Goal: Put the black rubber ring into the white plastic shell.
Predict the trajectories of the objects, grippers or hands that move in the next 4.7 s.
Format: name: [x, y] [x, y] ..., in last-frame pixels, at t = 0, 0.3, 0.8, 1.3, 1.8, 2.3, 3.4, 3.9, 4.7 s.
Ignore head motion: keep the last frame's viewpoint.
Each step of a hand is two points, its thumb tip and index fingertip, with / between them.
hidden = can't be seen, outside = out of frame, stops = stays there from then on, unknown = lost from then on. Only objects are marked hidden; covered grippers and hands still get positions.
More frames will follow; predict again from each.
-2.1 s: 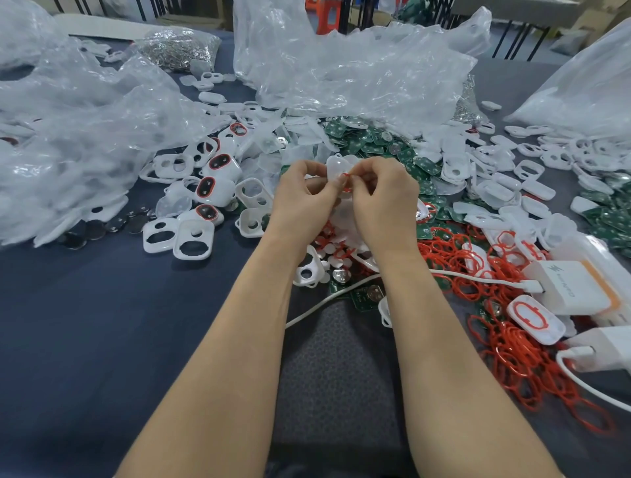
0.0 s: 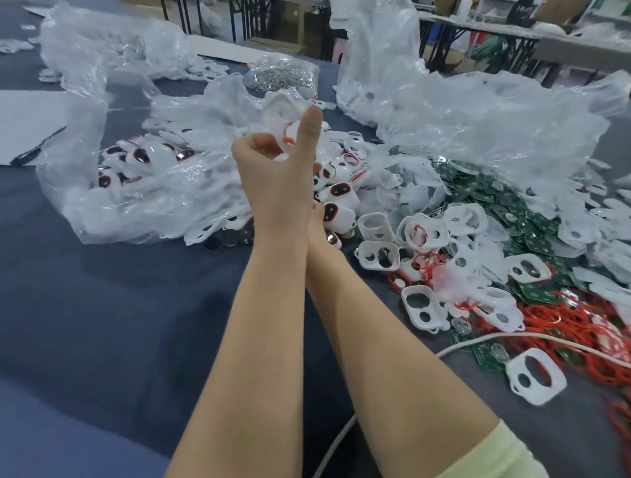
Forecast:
white plastic shell: [286, 120] [339, 146] [474, 220] [467, 213] [481, 211] [476, 210] [465, 207] [481, 211] [480, 216]
red rubber ring: [292, 133] [355, 155] [476, 230] hidden hidden hidden [467, 215] hidden hidden
black oval insert: hidden hidden hidden [493, 220] [481, 223] [475, 220] [504, 208] [478, 223] [479, 229]
left hand: [312, 109]/[281, 133] [344, 135]/[344, 134] [466, 220]/[466, 211] [462, 217]/[467, 210] [466, 218]/[482, 208] [463, 223]/[480, 208] [453, 207]/[460, 209] [464, 216]/[482, 214] [478, 218]/[481, 217]

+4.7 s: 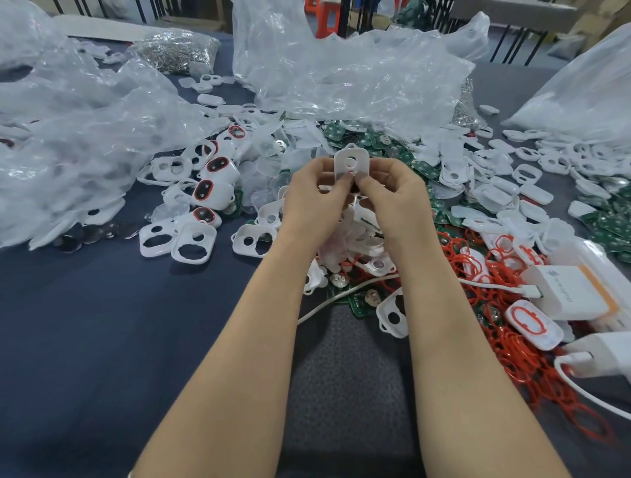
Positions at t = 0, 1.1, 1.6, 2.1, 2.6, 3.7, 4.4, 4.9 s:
white plastic shell: [352, 168] [356, 162] [357, 158] [351, 165] [344, 162] [363, 144] [297, 169] [290, 160]
black oval insert: [353, 181] [354, 174] [354, 169] [350, 177] [341, 171] [357, 152] [296, 162] [286, 154]
left hand: [349, 170]/[350, 169] [350, 175]/[346, 176] [351, 178]/[355, 175] [343, 180]/[349, 180] [334, 166]/[338, 165] [331, 156]/[345, 170] [297, 157]/[300, 158] [288, 158]/[287, 153]
right hand: [359, 174]/[357, 166] [363, 170]/[356, 176] [362, 166]/[354, 173] [359, 171]/[357, 172] [352, 160]/[362, 158] [372, 157]/[366, 159] [336, 214]/[327, 202] [318, 259]/[316, 252]

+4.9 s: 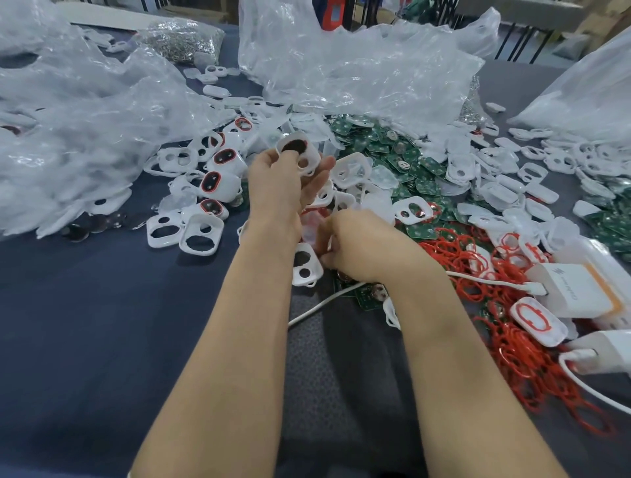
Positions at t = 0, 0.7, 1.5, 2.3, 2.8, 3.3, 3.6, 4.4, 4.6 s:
white plastic shell: [299, 154] [336, 161] [344, 157] [341, 157] [342, 156] [355, 153] [356, 153] [358, 157] [350, 156]
red rubber ring: hidden [334, 155] [340, 151] [337, 151] [339, 150] [352, 149] [353, 149] [356, 152] [347, 150]
black oval insert: [295, 147] [334, 155] [340, 151] [337, 151] [339, 150] [352, 149] [353, 149] [356, 152] [347, 150]
small white round button: hidden [368, 144] [367, 158] [373, 155] [376, 155] [360, 164] [361, 164] hidden hidden
left hand: [297, 151]/[296, 146] [331, 160]/[330, 158] [339, 162]/[334, 159] [343, 167]/[335, 159] [343, 166]/[335, 159] [352, 174]/[344, 158] [353, 169]/[347, 157] [356, 163]/[353, 160] [344, 165]/[341, 158]
right hand: [325, 253]/[322, 247] [365, 149]/[362, 142] [368, 160]/[369, 156] [370, 163]/[374, 153] [377, 156]/[377, 156] [361, 159]/[362, 162] [361, 160]/[364, 163] [364, 161]/[364, 166] [362, 155]/[357, 159]

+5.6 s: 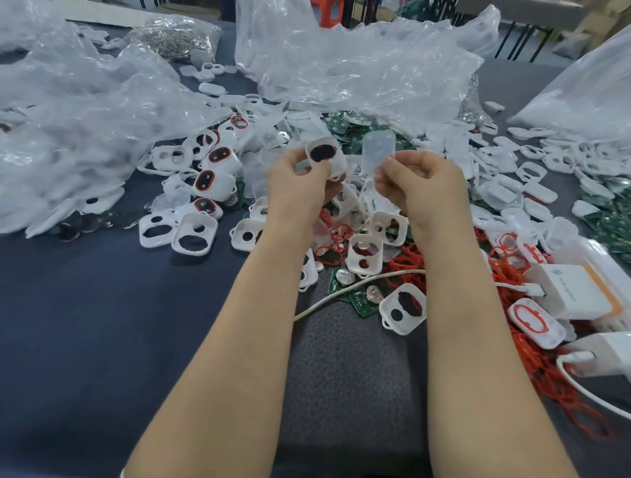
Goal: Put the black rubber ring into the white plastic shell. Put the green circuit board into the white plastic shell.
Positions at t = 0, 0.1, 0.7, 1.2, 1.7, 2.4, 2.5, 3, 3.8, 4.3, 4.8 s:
white plastic shell: [326, 158] [331, 161] [356, 188] [367, 202] [362, 187] [323, 167] [323, 168] [326, 170] [316, 164] stops
translucent plastic liner: [379, 151] [378, 148] [367, 179] [368, 198] [362, 183] [324, 167] [324, 168] [326, 169] [316, 163] stops
green circuit board: [343, 283] [343, 283] [343, 283] [343, 283] [343, 283] [343, 283] [343, 283] [343, 283] [335, 288] [360, 204] [366, 186]
left hand: [326, 162]/[322, 149] [329, 163]/[329, 152] [324, 145]/[352, 177] [358, 151]/[378, 188] [359, 187]/[367, 180] [314, 157]/[320, 155] [311, 160]/[322, 157] [325, 164]/[326, 156] [314, 161]/[311, 151] stops
right hand: [383, 163]/[388, 157] [383, 158]/[387, 154] [390, 158]/[374, 160] [373, 172]/[357, 179] [365, 171]/[364, 169] [409, 206]/[400, 188] [407, 204]/[398, 188] [437, 169]/[432, 166] [324, 290]/[343, 275] [343, 202]/[360, 204] [371, 177]/[369, 176]

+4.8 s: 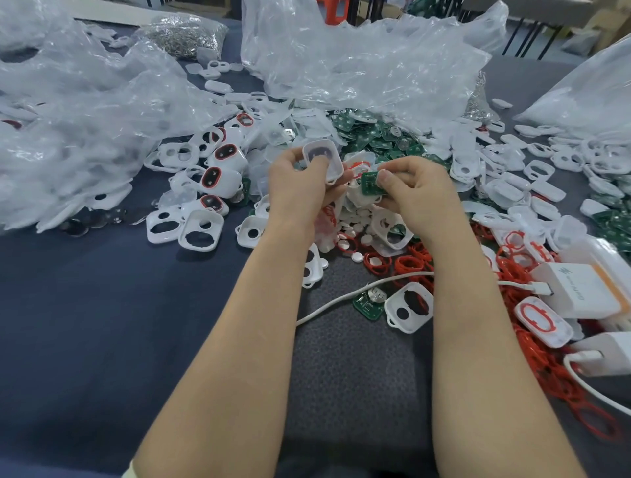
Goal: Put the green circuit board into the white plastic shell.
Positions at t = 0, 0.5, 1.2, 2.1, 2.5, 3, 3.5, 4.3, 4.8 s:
white plastic shell: [323, 161] [341, 168] [365, 181] [363, 181] [362, 175] [362, 166] [361, 168] [258, 134] [276, 136]
translucent plastic liner: [323, 160] [341, 167] hidden hidden hidden hidden hidden hidden hidden
green circuit board: [373, 183] [397, 148] [367, 177] [365, 181] [362, 171] [362, 163] [361, 165] [258, 131] [276, 134]
left hand: [322, 159]/[321, 149] [324, 149]/[339, 157] [341, 149]/[365, 176] [342, 149]/[366, 174] [364, 175]/[365, 162] [361, 170]/[369, 150] [358, 172]/[365, 152] [261, 135]/[250, 117] [276, 137]/[269, 121]
right hand: [377, 174]/[375, 173] [395, 150]/[401, 129] [373, 158]/[369, 158] [366, 157]/[363, 159] [366, 155]/[364, 154] [367, 160]/[361, 157] [367, 162]/[362, 161] [350, 164]/[334, 157] [384, 158]/[358, 143]

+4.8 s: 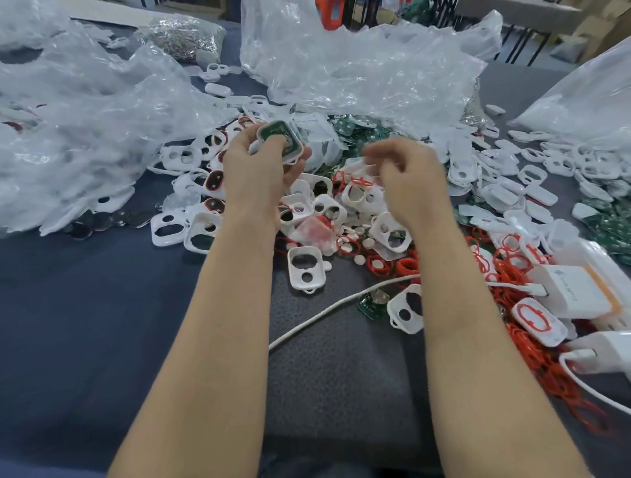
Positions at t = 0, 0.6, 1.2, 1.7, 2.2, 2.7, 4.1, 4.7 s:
white plastic shell: [280, 141] [338, 143] [360, 132] [375, 133] [374, 135] [374, 138] [364, 158] [357, 170]
green circuit board: [280, 139] [338, 141] [360, 131] [375, 133] [374, 134] [374, 137] [364, 157] [357, 168]
white plastic back cover: hidden hidden hidden hidden hidden hidden [412, 138] [403, 162]
left hand: [280, 142]/[273, 126] [340, 147]/[330, 129] [361, 136]/[350, 119] [349, 115]/[372, 124] [376, 124]/[374, 126] [372, 141]/[372, 122] [362, 155]/[363, 144] [353, 172]/[358, 155]
right hand: [385, 163]/[360, 148] [429, 169]/[413, 154] [423, 159]/[403, 155] [422, 160]/[439, 157] [410, 153]/[417, 148] [401, 154]/[408, 141] [416, 135]/[422, 129] [387, 165]/[375, 157]

